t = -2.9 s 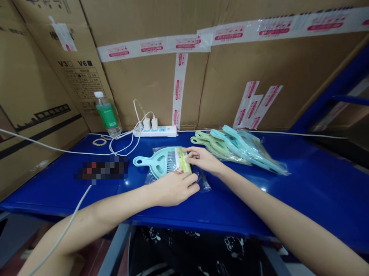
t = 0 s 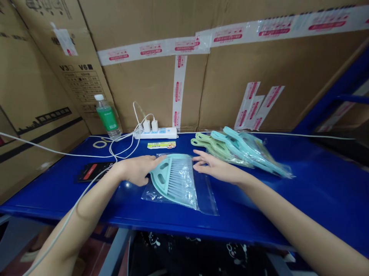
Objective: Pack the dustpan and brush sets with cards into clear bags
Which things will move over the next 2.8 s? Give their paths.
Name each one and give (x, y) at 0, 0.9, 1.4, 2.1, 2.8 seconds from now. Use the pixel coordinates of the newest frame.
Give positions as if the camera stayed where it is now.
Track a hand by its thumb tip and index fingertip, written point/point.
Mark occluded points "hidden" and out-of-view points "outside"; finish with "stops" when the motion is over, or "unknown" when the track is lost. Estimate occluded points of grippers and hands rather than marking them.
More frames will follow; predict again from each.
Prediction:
light blue dustpan and brush set: (171, 178) (182, 160) (185, 157) (189, 158) (190, 159)
clear plastic bag: (182, 186) (189, 164) (187, 161) (176, 161) (145, 156)
left hand: (150, 177)/(170, 158) (160, 160)/(172, 151) (163, 160)/(174, 150) (158, 160)/(163, 162) (133, 145)/(135, 152)
right hand: (191, 167)/(188, 150) (196, 154)/(189, 150) (196, 155)/(192, 147) (200, 156)/(194, 146) (201, 155)/(194, 144)

